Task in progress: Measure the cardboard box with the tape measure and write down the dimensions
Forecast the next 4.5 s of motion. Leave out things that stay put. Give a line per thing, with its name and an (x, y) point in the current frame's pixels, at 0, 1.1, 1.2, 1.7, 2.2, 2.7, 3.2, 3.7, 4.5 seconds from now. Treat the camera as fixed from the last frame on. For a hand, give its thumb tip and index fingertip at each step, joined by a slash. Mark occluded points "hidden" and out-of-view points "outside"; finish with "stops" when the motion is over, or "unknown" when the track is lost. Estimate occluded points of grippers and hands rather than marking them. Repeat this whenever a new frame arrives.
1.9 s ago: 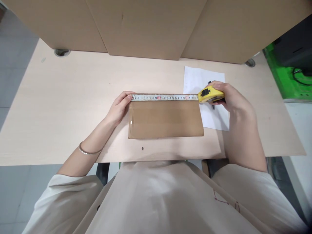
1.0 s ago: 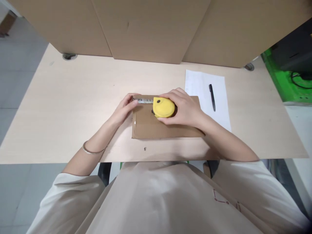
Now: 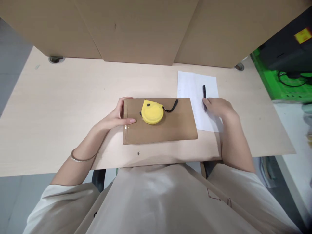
black pen: (205, 98) (223, 95) (226, 96) (226, 97) (228, 95) (222, 91) (203, 95) (203, 95) (203, 100)
right hand: (192, 89)/(201, 93) (194, 101)/(206, 99) (195, 100)/(207, 99) (195, 100)/(206, 100) (196, 101)/(207, 100) (195, 102)/(205, 100) (201, 101)/(205, 108) (201, 100)/(206, 107) (146, 123)/(147, 106)

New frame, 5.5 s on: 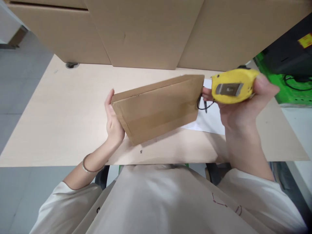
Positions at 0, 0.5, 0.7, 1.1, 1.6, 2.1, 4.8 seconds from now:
brown cardboard box: (158, 109) (164, 111) (165, 113) (164, 115) (165, 114) (164, 113) (159, 121)
yellow tape measure: (233, 86) (185, 72) (191, 63) (158, 63) (169, 62) (194, 60) (145, 85)
left hand: (112, 103)/(111, 89) (167, 159)/(165, 149) (147, 157)/(163, 136) (156, 81)/(151, 69) (149, 66)/(156, 73) (153, 65)/(158, 72) (150, 97)/(144, 83)
right hand: (245, 73)/(220, 78) (193, 51)/(173, 71) (192, 47)/(179, 65) (141, 58)/(161, 60) (156, 54)/(168, 65) (186, 55)/(189, 62) (131, 78)/(148, 83)

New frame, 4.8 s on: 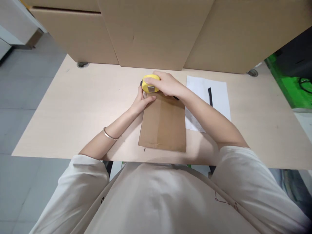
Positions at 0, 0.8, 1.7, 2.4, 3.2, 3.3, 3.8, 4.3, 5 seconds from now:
brown cardboard box: (163, 120) (167, 122) (167, 121) (167, 124) (159, 111) (160, 110) (165, 115) (166, 119) (168, 119)
yellow tape measure: (151, 84) (160, 85) (197, 89) (157, 90) (213, 83) (219, 95) (173, 94) (136, 93) (146, 94)
left hand: (155, 97)/(149, 83) (150, 86)/(151, 90) (150, 87)/(149, 92) (144, 82)/(149, 87) (119, 119)/(122, 105) (121, 110)/(120, 97) (141, 108)/(139, 88) (144, 108)/(145, 102) (139, 94)/(143, 97)
right hand: (137, 77)/(153, 83) (150, 82)/(159, 87) (193, 85)/(192, 91) (148, 97)/(157, 90) (208, 77)/(204, 83) (215, 88)/(209, 91) unknown

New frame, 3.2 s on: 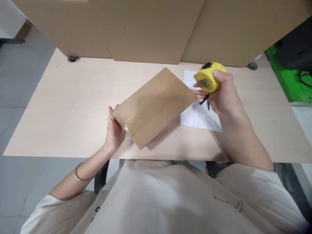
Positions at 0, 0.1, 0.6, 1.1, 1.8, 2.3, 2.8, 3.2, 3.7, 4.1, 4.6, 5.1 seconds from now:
brown cardboard box: (154, 107) (155, 107) (161, 112) (162, 115) (164, 116) (164, 113) stops
yellow tape measure: (210, 77) (215, 90) (168, 89) (129, 89) (139, 89) (214, 92) (210, 96) (209, 89) (157, 107) stops
black pen: (208, 104) (208, 104) (208, 104) (208, 104) (208, 104) (208, 104) (208, 104) (208, 104) (208, 104) (208, 96) (231, 90) (234, 101)
left hand: (113, 117)/(116, 102) (115, 107)/(115, 94) (137, 105)/(134, 84) (139, 105)/(141, 98) (133, 90)/(139, 94) (134, 92)/(136, 95) (132, 91)/(134, 94) (132, 92)/(136, 95) (128, 96)/(140, 93) (137, 112)/(138, 93) stops
right hand: (204, 71)/(200, 78) (210, 82)/(204, 86) unknown

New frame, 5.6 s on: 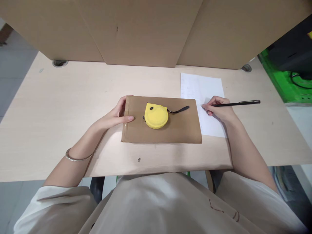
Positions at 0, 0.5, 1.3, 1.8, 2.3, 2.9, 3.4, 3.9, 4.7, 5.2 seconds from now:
black pen: (233, 104) (232, 104) (234, 101) (233, 103) (233, 102) (233, 99) (232, 103) (233, 99) (233, 99) (212, 98)
right hand: (195, 106)/(210, 107) (197, 107)/(210, 107) (202, 108)/(211, 106) (199, 107)/(210, 107) (200, 107)/(211, 107) (202, 108)/(212, 106) (203, 107)/(211, 108) (205, 109)/(212, 106) (205, 109)/(212, 108) (209, 109)/(210, 116)

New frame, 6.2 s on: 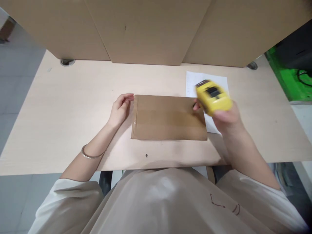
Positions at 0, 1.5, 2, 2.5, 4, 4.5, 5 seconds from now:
brown cardboard box: (169, 118) (174, 111) (172, 112) (170, 112) hidden (150, 108) (166, 121)
yellow tape measure: (214, 98) (211, 32) (179, 53) (194, 57) (179, 53) (209, 37) (169, 76)
left hand: (132, 100)/(133, 96) (156, 113)/(153, 78) unknown
right hand: (198, 107)/(193, 93) (218, 3)/(199, 38) (167, 33)/(178, 59) (189, 39)/(190, 60) (169, 28)/(175, 58) outside/(200, 46) (167, 50)/(164, 77)

